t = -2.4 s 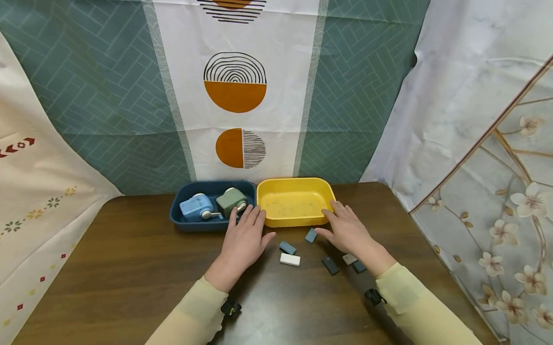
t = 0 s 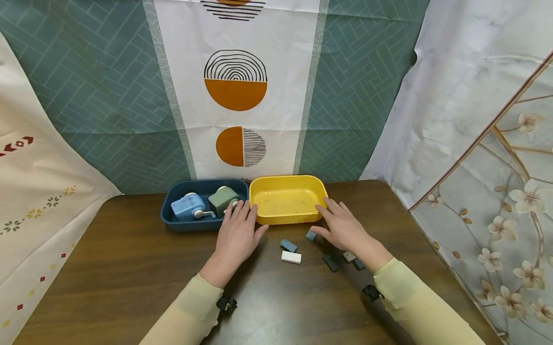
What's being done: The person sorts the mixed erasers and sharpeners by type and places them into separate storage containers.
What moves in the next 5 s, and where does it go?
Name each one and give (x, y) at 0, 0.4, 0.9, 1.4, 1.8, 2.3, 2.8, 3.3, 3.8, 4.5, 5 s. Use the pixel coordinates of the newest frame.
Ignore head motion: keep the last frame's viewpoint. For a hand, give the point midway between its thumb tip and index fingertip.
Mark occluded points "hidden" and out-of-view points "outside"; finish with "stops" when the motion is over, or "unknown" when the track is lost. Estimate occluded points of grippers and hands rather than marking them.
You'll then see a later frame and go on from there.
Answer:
right hand: (313, 218) (315, 218) (328, 219) (349, 225) (355, 229) (359, 243) (361, 254) (363, 262) (363, 264) stops

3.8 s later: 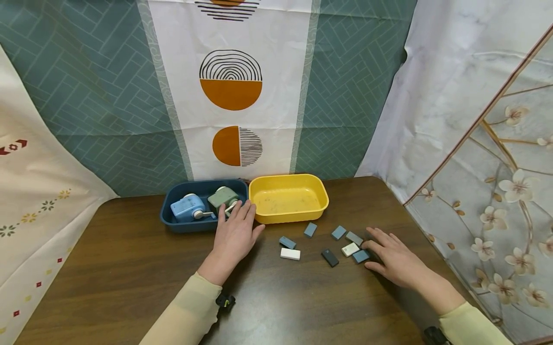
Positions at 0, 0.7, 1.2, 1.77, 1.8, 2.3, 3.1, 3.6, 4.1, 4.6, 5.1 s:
blue eraser: (360, 256) (362, 258) (361, 256) (358, 251) (357, 250) (349, 238) (327, 223) (312, 216) (301, 210) (293, 207) (287, 201)
right hand: (361, 258) (365, 261) (364, 259) (361, 253) (360, 253) (352, 242) (332, 228) (317, 220) (305, 214) (296, 211) (289, 205)

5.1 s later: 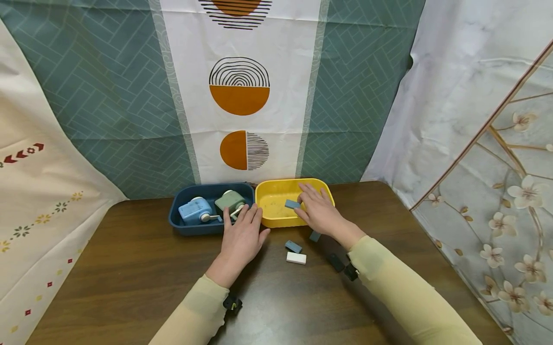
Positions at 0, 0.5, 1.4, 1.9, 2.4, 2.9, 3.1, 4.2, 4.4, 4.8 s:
right hand: (295, 209) (291, 206) (290, 203) (290, 203) (290, 203) (286, 199) (286, 200) (291, 224) (293, 228) (295, 237)

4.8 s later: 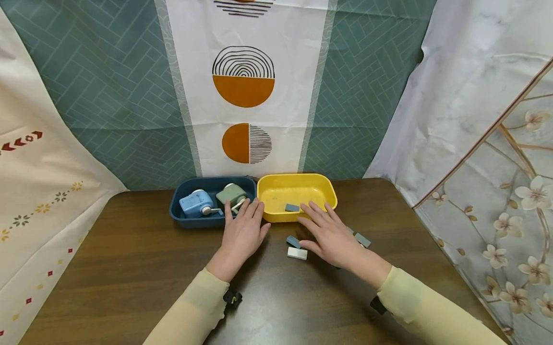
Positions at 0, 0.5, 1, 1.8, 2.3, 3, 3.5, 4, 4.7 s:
white eraser: (297, 253) (297, 253) (297, 253) (297, 253) (297, 254) (298, 257) (299, 251) (301, 244) (304, 228)
right hand: (297, 233) (300, 247) (303, 256) (302, 258) (303, 258) (304, 260) (306, 255) (308, 247) (311, 232)

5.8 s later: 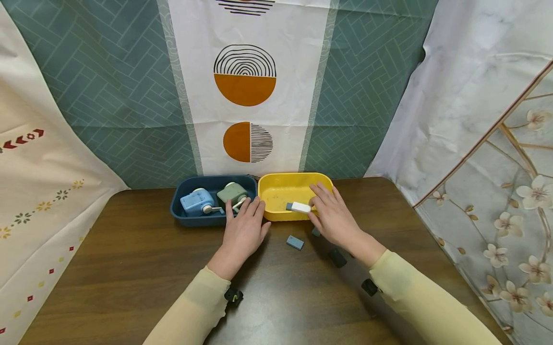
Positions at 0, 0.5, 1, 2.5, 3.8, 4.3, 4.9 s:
white eraser: (302, 208) (301, 202) (301, 197) (298, 192) (299, 200) stops
right hand: (308, 212) (307, 206) (306, 201) (303, 195) (297, 193) (300, 200) (297, 210)

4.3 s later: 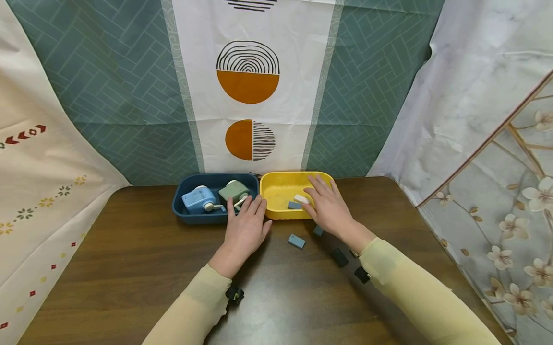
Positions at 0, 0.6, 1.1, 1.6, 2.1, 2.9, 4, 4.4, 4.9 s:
right hand: (302, 199) (300, 209) (299, 221) (299, 232) (295, 241) (295, 244) (296, 247) stops

